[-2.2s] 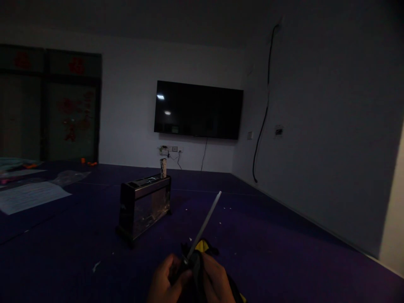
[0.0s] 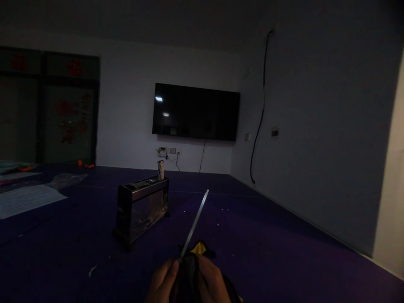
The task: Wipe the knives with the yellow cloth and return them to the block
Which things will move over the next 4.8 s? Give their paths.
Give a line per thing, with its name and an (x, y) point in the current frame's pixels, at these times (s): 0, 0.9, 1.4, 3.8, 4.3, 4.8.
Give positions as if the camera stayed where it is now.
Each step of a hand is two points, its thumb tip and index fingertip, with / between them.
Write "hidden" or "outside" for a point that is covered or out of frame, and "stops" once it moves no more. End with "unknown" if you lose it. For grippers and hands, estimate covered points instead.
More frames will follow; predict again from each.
slim black-handled knife: (189, 238) (187, 239) (194, 240) hidden (189, 241) (197, 242)
left hand: (179, 272)/(178, 265) (176, 255)/(182, 266) (187, 272)/(185, 265) unknown

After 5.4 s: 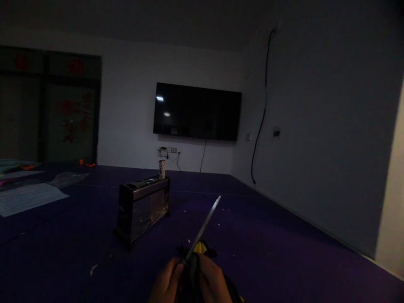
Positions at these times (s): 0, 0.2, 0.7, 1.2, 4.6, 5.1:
slim black-handled knife: (196, 241) (192, 240) (196, 242) (201, 243) (149, 150) (157, 167)

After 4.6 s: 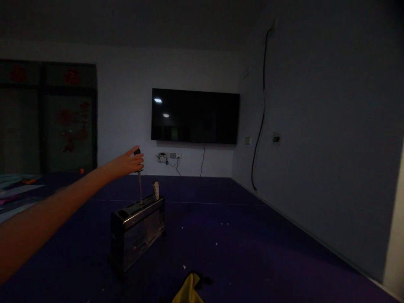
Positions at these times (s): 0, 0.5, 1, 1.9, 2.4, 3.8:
slim black-handled knife: (140, 174) (150, 189) (142, 193) (150, 199) (201, 194) (256, 203)
metal knife block: (138, 235) (138, 235) (141, 231) (148, 248) (205, 246) (260, 243)
cleaver with pale patterned handle: (156, 193) (156, 193) (156, 193) (172, 201) (229, 203) (266, 212)
left hand: (135, 165)/(141, 170) (143, 197)/(143, 204) (133, 215)/(114, 198) (123, 229)/(111, 209) (161, 226)/(157, 199) (123, 299)/(139, 298)

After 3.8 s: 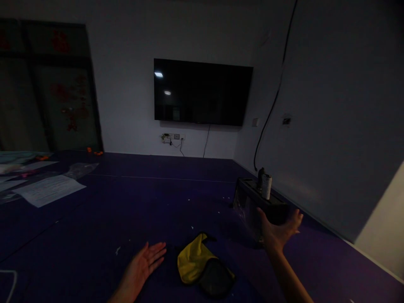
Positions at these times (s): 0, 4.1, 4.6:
left hand: (151, 245)/(162, 245) (169, 260)/(171, 239) (174, 264)/(177, 244)

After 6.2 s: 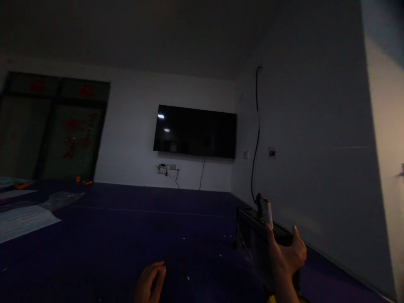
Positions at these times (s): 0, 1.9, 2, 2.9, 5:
slim black-handled knife: (260, 208) (158, 189) (154, 191) (150, 193) hidden
yellow and gray cloth: (271, 299) hidden hidden (255, 263) hidden
metal knife block: (262, 248) (150, 230) (146, 232) (146, 231) (143, 235)
cleaver with pale patterned handle: (268, 214) (171, 191) (167, 192) (163, 193) (166, 175)

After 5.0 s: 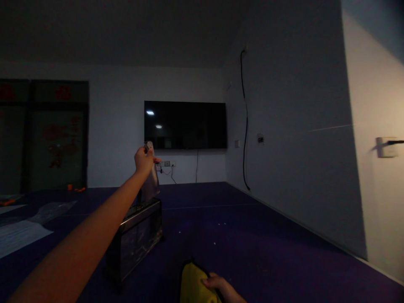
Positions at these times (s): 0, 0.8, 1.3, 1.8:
yellow and gray cloth: hidden (190, 302) (193, 298) (200, 299)
cleaver with pale patterned handle: (151, 175) (166, 229) (177, 273) (167, 266)

